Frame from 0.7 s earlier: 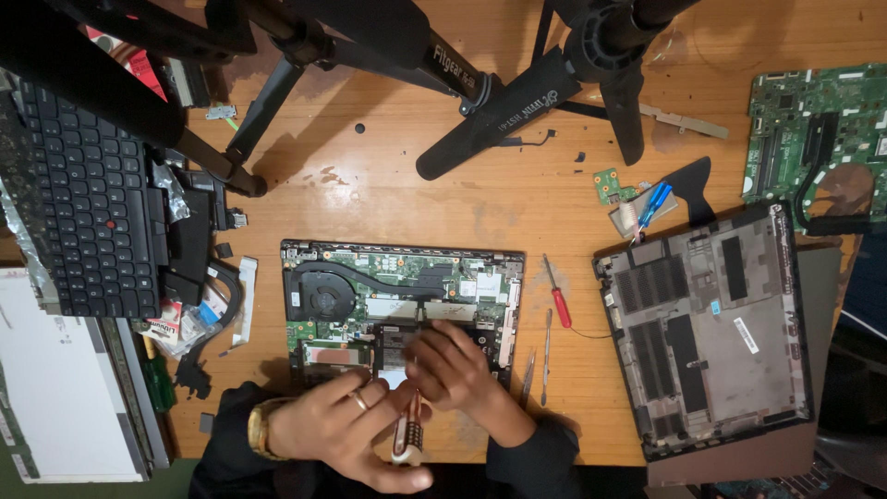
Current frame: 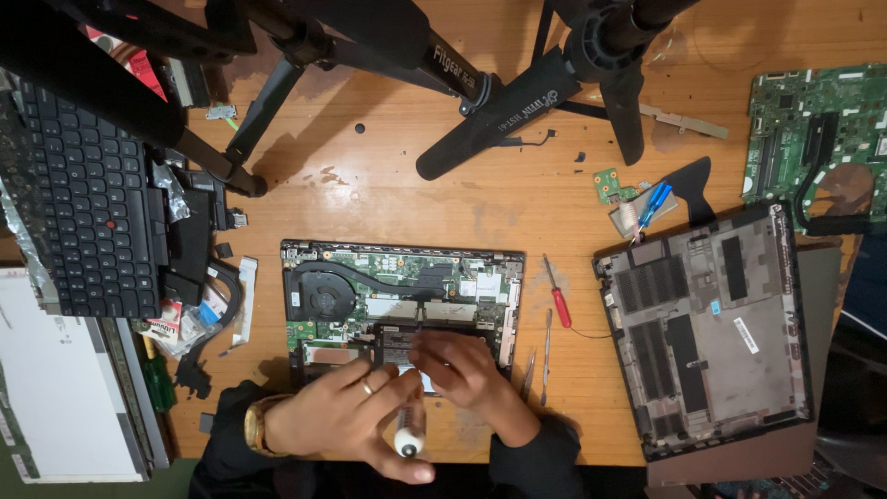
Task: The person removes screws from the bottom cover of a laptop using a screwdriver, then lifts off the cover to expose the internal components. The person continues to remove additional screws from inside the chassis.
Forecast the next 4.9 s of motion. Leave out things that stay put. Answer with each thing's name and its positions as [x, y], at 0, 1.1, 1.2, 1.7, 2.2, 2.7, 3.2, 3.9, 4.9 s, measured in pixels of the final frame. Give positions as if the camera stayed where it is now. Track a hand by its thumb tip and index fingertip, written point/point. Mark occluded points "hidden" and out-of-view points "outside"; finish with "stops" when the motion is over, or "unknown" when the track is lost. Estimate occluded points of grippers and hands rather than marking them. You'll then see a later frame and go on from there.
screwdriver with stars-and-stripes handle: [410, 426] [440, 419] [434, 415] [431, 413] [392, 433] [422, 454] [406, 445] [333, 453] [346, 448]
left hand: [417, 443]/[428, 471] [420, 407]/[424, 407] [411, 398]/[413, 383] [414, 386]/[435, 377] [345, 350]/[350, 331] [347, 338]/[350, 324] [349, 342]/[363, 329] [365, 369]/[368, 348] [376, 367]/[376, 353]
right hand: [408, 361]/[413, 350] [405, 376]/[413, 348] [402, 367]/[413, 347] [403, 369]/[416, 353] [374, 396]/[379, 385] [390, 383]/[392, 383] [381, 379]/[386, 375] [353, 389]/[350, 374] [355, 389]/[351, 387]

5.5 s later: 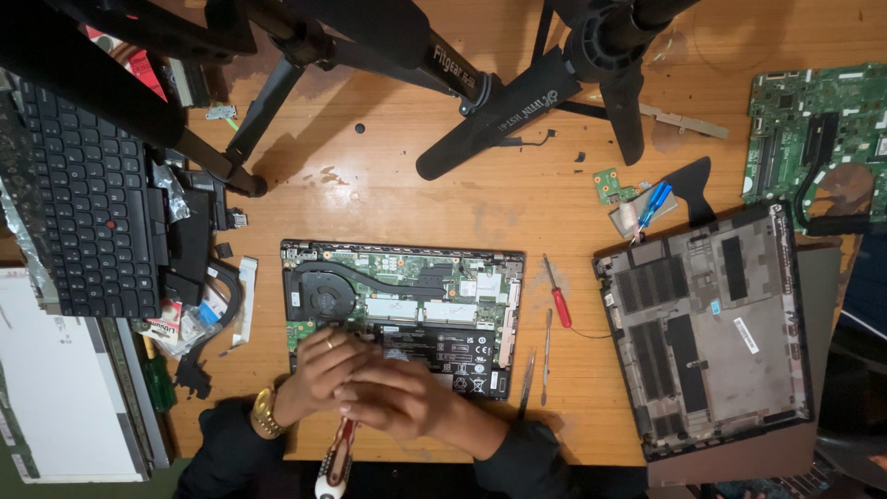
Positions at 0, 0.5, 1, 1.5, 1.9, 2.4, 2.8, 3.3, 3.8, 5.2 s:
screwdriver with stars-and-stripes handle: [337, 457] [342, 448] [345, 450] [344, 457] [348, 450] [370, 442] [331, 438] [353, 447] [365, 465] [551, 337]
left hand: [373, 372]/[373, 355] [369, 377]/[371, 355] [368, 379]/[364, 358] [368, 376]/[367, 356] [367, 369]/[367, 353] [369, 370]/[370, 360] [372, 399]/[361, 393] [378, 398]/[369, 397] [383, 400]/[403, 398] [397, 414]/[368, 399]
right hand: [340, 404]/[339, 403] [348, 394]/[348, 387] [349, 389]/[351, 382] [348, 395]/[349, 390] [354, 394]/[354, 384] [357, 390]/[366, 387] [357, 403]/[354, 410] [381, 407]/[380, 417] [377, 431]/[374, 424] [547, 383]/[559, 373]

